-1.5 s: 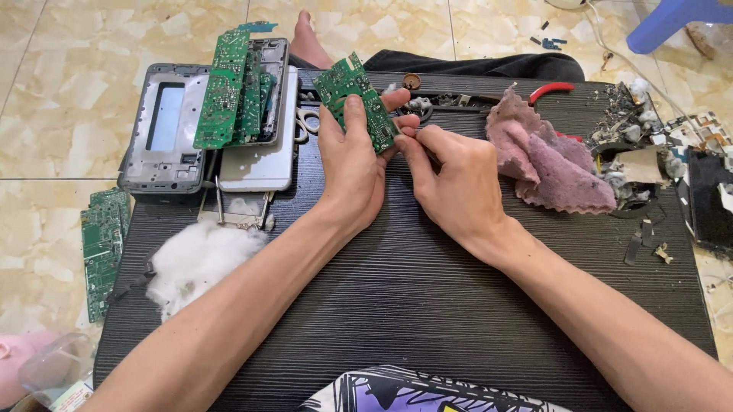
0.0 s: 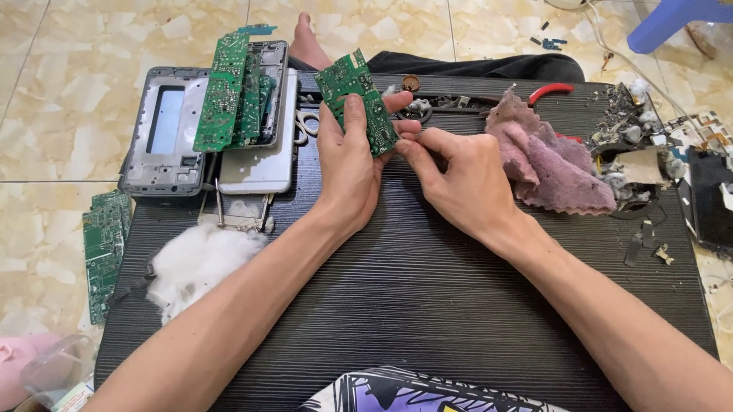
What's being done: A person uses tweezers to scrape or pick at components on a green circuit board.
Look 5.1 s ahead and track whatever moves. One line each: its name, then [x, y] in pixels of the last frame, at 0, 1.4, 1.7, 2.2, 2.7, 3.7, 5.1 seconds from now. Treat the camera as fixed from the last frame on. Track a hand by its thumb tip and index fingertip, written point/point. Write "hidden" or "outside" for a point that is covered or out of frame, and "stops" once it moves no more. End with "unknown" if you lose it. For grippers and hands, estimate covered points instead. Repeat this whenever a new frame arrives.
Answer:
green circuit board: [356, 102] [379, 106] stops
left hand: [348, 98]/[361, 89] [376, 96]/[392, 99] stops
right hand: [401, 140]/[420, 171] [418, 146]/[408, 142] [422, 142]/[410, 143] [420, 144]/[409, 143] [421, 148]/[410, 149] [419, 145]/[407, 141] [420, 146]/[408, 150]

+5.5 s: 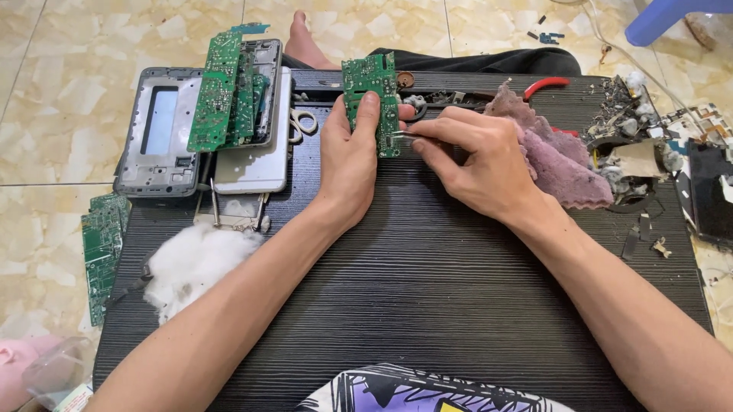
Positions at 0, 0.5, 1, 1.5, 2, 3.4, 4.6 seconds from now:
green circuit board: [372, 103] [373, 105] [363, 99] [356, 96] [356, 104] stops
metal tweezers: [412, 136] [407, 150] [412, 139] [410, 135] [413, 136] [406, 137] [405, 133]
left hand: [370, 92]/[387, 95] [370, 94]/[384, 96] [358, 90]/[375, 89] [352, 91]/[362, 76] [367, 95]/[365, 83] [349, 89]/[383, 80] [342, 87]/[381, 80]
right hand: [413, 137]/[407, 136] [412, 147]/[403, 150] [417, 135]/[411, 138] [413, 138]/[412, 139] [414, 137]/[415, 140] [405, 138]/[413, 151] [408, 139]/[414, 158]

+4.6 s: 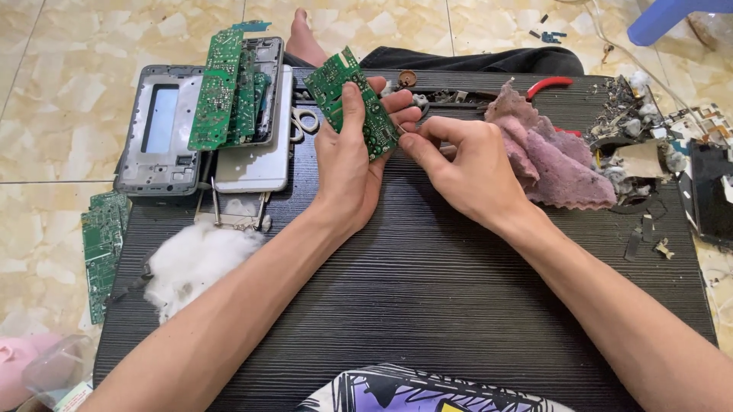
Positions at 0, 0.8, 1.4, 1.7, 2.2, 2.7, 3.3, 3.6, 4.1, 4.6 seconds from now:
left hand: [342, 87]/[381, 80] [342, 86]/[377, 80] [352, 90]/[377, 82] [352, 84]/[377, 79] [354, 88]/[381, 78] [357, 88]/[382, 82] [348, 85]/[375, 80] [346, 89]/[370, 85] [360, 89]/[388, 88] [349, 89]/[375, 85]
right hand: [408, 139]/[415, 158] [401, 137]/[405, 160] [405, 142]/[406, 159] [404, 144]/[403, 155] [407, 142]/[407, 160] [405, 145]/[416, 148] [400, 144]/[404, 141] [396, 147]/[401, 146] [406, 150]/[412, 148] [399, 148]/[407, 149]

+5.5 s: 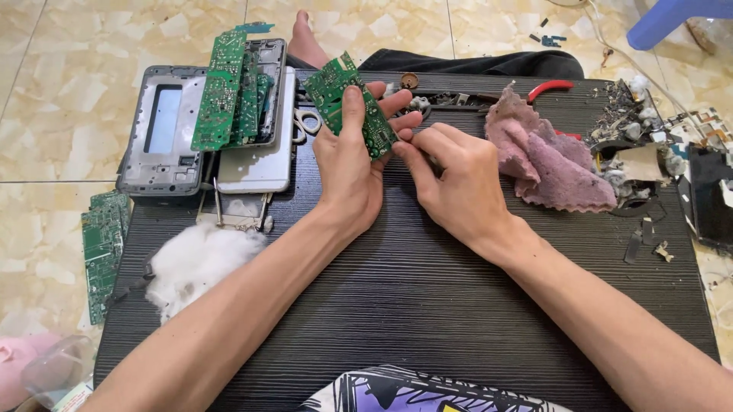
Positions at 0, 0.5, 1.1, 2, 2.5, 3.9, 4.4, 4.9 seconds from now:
green circuit board: [349, 104] [354, 105] [352, 110] [350, 103] [353, 103] [360, 106] [372, 109] [361, 107]
left hand: [352, 90]/[378, 88] [357, 93]/[385, 90] [355, 96]/[380, 92] [352, 90]/[379, 85] [350, 88]/[379, 83] [361, 90]/[393, 89] [377, 96]/[408, 99] [369, 94]/[398, 94]
right hand: [403, 149]/[408, 149] [406, 152]/[414, 153] [401, 154]/[409, 157] [404, 146]/[410, 154] [405, 137]/[407, 166] [407, 137]/[411, 169] [412, 149]/[420, 174] [405, 150]/[412, 147]

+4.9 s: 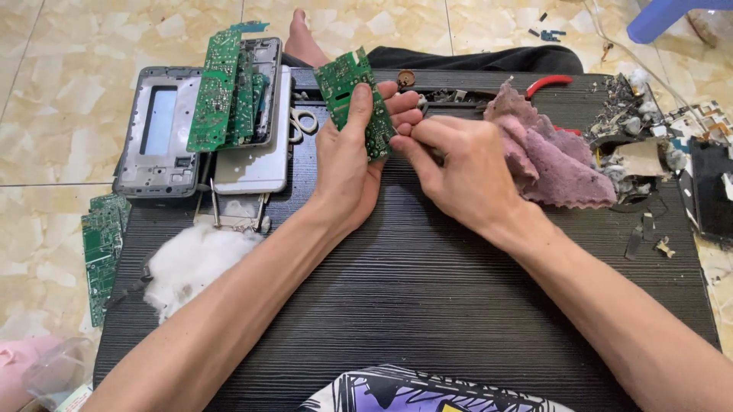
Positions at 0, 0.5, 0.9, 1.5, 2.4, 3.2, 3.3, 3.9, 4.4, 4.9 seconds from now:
left hand: [362, 88]/[393, 88] [358, 87]/[389, 85] [358, 86]/[389, 85] [363, 88]/[398, 83] [367, 90]/[403, 88] [350, 86]/[385, 85] [352, 85]/[387, 84] [362, 88]/[395, 90] [373, 90]/[402, 94] [377, 94]/[396, 91]
right hand: [400, 144]/[407, 141] [398, 144]/[399, 141] [398, 143]/[402, 140] [404, 145]/[403, 143] [406, 145]/[403, 147] [393, 140]/[394, 141] [394, 141]/[397, 143] [398, 147]/[397, 137] [402, 147]/[404, 140] [414, 149]/[404, 157]

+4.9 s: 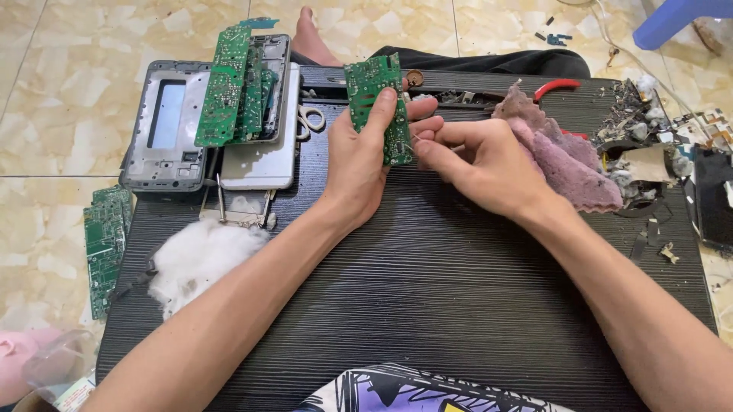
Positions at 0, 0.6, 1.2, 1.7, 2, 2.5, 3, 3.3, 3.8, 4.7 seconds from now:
left hand: [390, 95]/[408, 92] [403, 106]/[418, 96] [402, 105]/[417, 95] [391, 101]/[404, 87] [384, 100]/[397, 86] [399, 101]/[413, 86] [389, 99]/[405, 86] [389, 96]/[406, 82] [390, 99]/[410, 89] [377, 92]/[397, 81]
right hand: [424, 150]/[413, 158] [421, 152]/[433, 180] [421, 151]/[433, 180] [420, 150]/[417, 155] [417, 148]/[420, 162] [418, 146]/[434, 177] [410, 146]/[416, 175] [418, 135]/[428, 170] [414, 145]/[427, 177] [421, 144]/[420, 130]

